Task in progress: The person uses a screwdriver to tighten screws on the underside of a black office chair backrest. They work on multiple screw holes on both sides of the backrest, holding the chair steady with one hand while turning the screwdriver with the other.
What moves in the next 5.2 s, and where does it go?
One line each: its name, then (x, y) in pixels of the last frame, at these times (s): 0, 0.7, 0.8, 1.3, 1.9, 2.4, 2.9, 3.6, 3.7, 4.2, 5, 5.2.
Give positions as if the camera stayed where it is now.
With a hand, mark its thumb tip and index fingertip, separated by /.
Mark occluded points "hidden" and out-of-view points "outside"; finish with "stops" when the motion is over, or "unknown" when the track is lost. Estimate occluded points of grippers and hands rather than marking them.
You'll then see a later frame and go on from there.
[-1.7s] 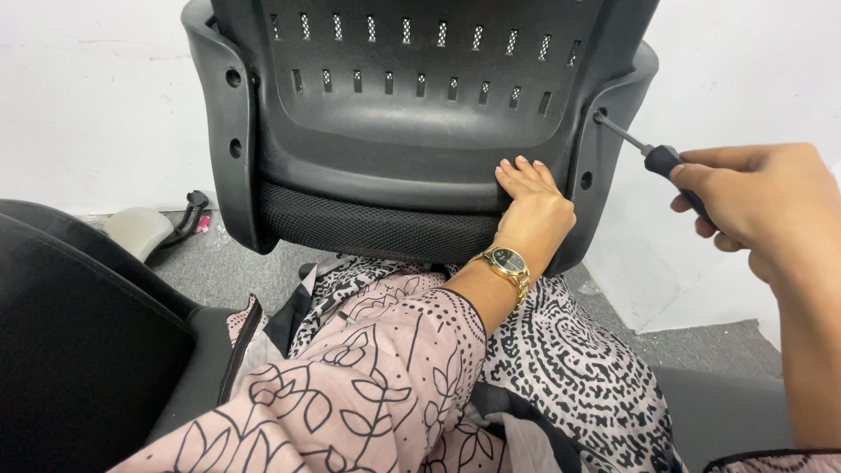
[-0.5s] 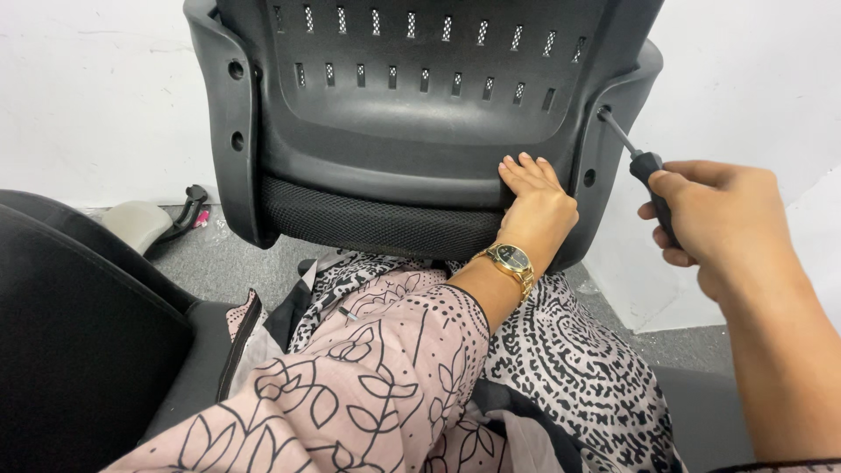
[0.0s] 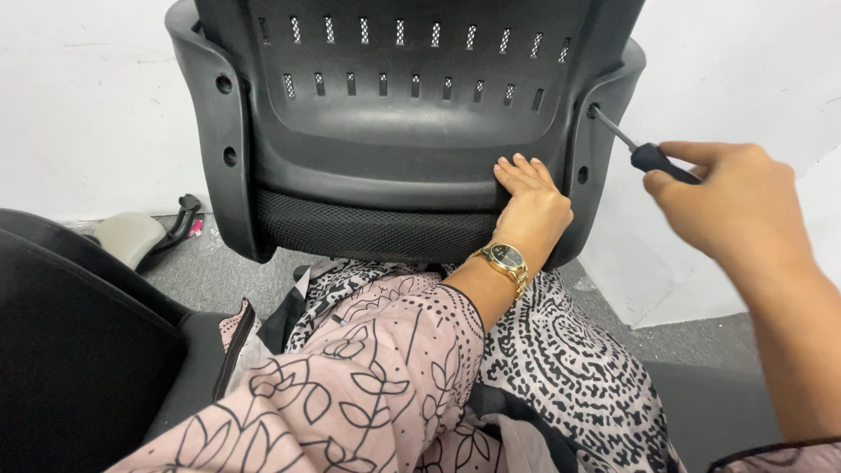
black-handled screwdriver: (653, 159) (686, 40) (692, 34) (703, 21) (692, 34) (704, 16) (674, 215) (626, 206) (628, 202) (653, 178) (665, 149) (664, 157)
left hand: (528, 197)/(534, 156) (516, 205)/(540, 172) (515, 208)/(537, 169) (526, 220)/(522, 146) (561, 170)/(572, 128) (561, 183)/(615, 145) (555, 188)/(608, 147) stops
right hand: (658, 183)/(671, 161) (660, 37)/(670, 31) (660, 31)/(659, 32) (669, 10)/(673, 24) (655, 28)/(671, 21) (660, 14)/(674, 31) (685, 199)/(645, 207) (643, 204)/(616, 213) (647, 201)/(614, 204) (660, 168)/(648, 156) (678, 167)/(690, 141) (666, 186)/(681, 143)

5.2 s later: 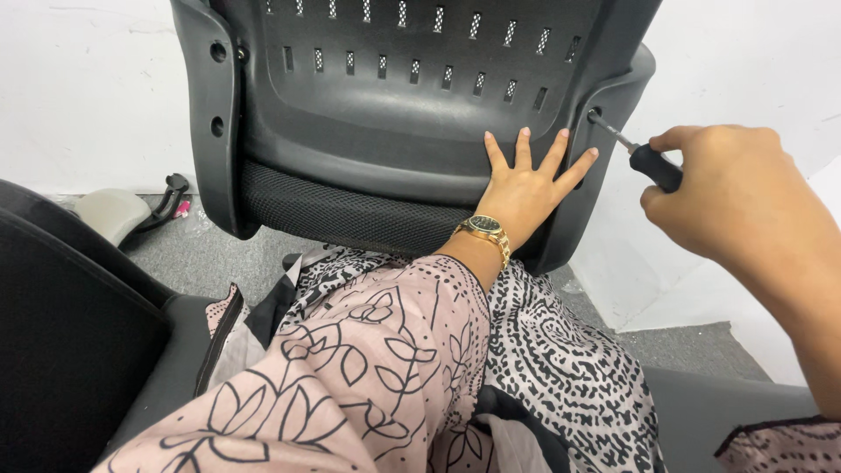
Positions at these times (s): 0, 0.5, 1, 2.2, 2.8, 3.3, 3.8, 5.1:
black-handled screwdriver: (652, 163) (677, 179) (659, 171) (644, 214) (636, 190) (641, 163) (675, 150) (654, 131)
left hand: (541, 188)/(595, 149) (534, 191)/(592, 151) (537, 191)/(592, 150) (537, 193)/(590, 153) (535, 192)/(592, 152) (528, 199)/(587, 145) (536, 192)/(580, 133) (531, 184)/(551, 139)
right hand: (653, 192)/(669, 149) (686, 167)/(674, 176) (679, 171)/(677, 158) (657, 215)/(625, 229) (653, 189)/(638, 210) (652, 184)/(671, 196) (728, 179)/(707, 137) (703, 161)/(696, 152)

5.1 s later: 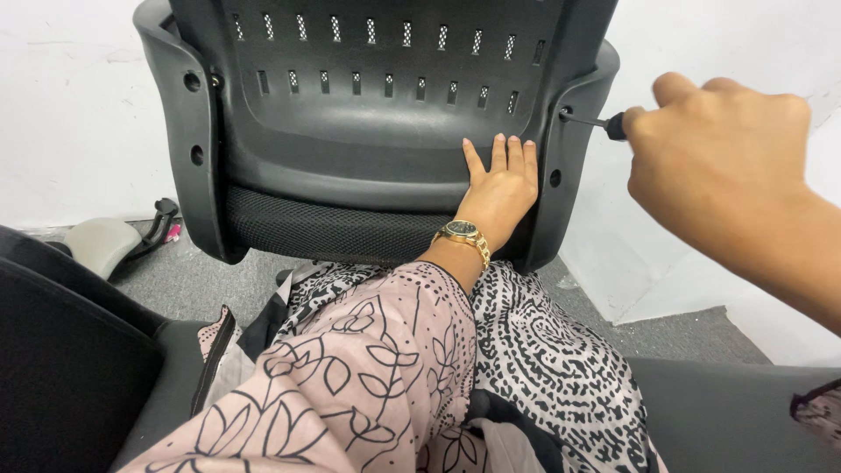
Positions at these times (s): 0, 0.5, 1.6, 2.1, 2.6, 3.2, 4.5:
black-handled screwdriver: (619, 126) (605, 193) (623, 174) (614, 190) (615, 189) (636, 167) (566, 406)
left hand: (510, 183)/(527, 139) (511, 181)/(525, 141) (510, 182)/(525, 142) (512, 181)/(526, 141) (514, 183)/(530, 140) (508, 188)/(532, 140) (447, 433)/(418, 407)
right hand: (666, 152)/(660, 145) (613, 199)/(602, 201) (629, 198)/(643, 185) (635, 188)/(619, 202) (643, 183)/(615, 197) (637, 163)/(629, 170) (579, 418)/(583, 420)

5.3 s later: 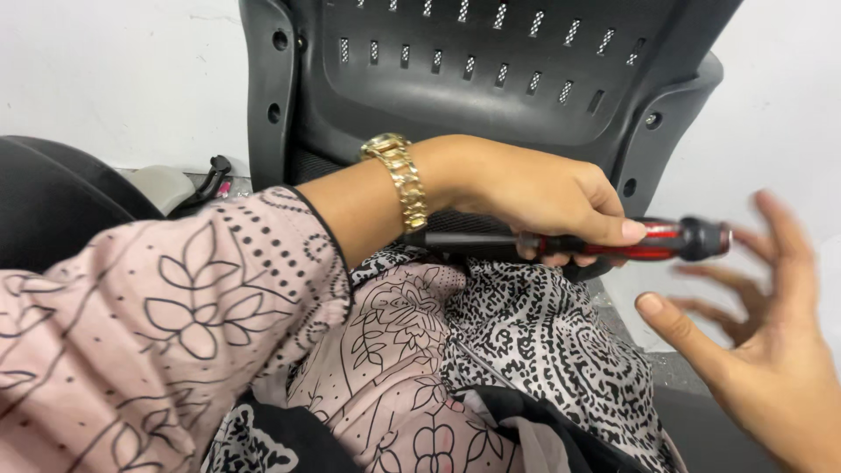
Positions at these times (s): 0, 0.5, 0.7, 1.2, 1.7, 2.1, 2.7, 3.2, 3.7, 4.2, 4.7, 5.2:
red and black screwdriver: (578, 242) (669, 219) (706, 219) (702, 205) (712, 172) (725, 165) (701, 160) (705, 165) (710, 152) (730, 173) (693, 141) (708, 134)
left hand: (634, 249)/(571, 271) (718, 190)/(702, 160) (658, 116)/(649, 94) (660, 152)/(647, 97) (657, 152)/(651, 93) (654, 151)/(654, 80) (646, 153)/(646, 86) stops
right hand: (640, 303)/(731, 211) (668, 259)/(676, 260) (707, 241)/(682, 262) (710, 222)/(679, 241) (739, 182)/(693, 184) (743, 158)/(721, 184) (709, 187)/(715, 187) (729, 157)/(704, 173) (718, 169)/(716, 167) (755, 155)/(715, 189) (702, 168)/(718, 159) (713, 140)/(751, 159)

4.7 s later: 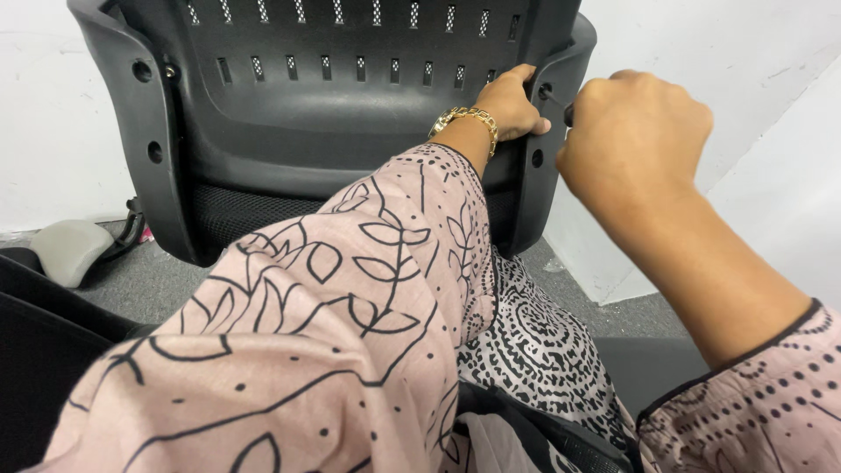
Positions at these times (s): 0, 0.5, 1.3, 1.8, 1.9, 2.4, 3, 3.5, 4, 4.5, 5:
red and black screwdriver: (573, 116) (584, 108) (609, 132) (588, 121) (585, 127) (588, 113) (566, 116) (596, 128) (612, 116) (580, 115) (611, 131)
right hand: (585, 139)/(597, 129) (589, 112)/(623, 124) (626, 120)/(607, 153) (585, 108)/(583, 125) (577, 119)/(583, 137) (594, 116)/(606, 129) (572, 153)/(583, 141) (599, 119)/(611, 138) (617, 101)/(594, 102) (583, 134)/(603, 146) (633, 123)/(596, 148)

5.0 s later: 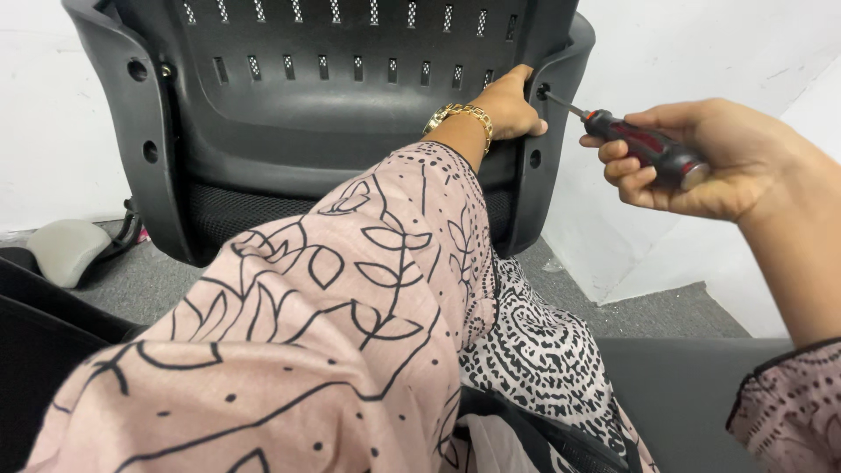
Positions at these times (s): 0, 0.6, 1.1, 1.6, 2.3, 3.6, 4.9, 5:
red and black screwdriver: (612, 130) (574, 118) (605, 138) (590, 127) (614, 126) (643, 135) (617, 249) (614, 255)
left hand: (541, 130)/(527, 70) (535, 128)/(526, 69) (540, 130)/(526, 71) (542, 130)/(529, 70) (543, 128)/(531, 67) (551, 125)/(533, 75) (290, 101)/(270, 124) (287, 99)/(270, 127)
right hand: (635, 121)/(598, 146) (587, 140)/(595, 133) (618, 126)/(595, 153) (590, 132)/(609, 163) (620, 110)/(615, 149) (652, 169)/(673, 142) (454, 173)/(466, 176) (453, 176)/(466, 178)

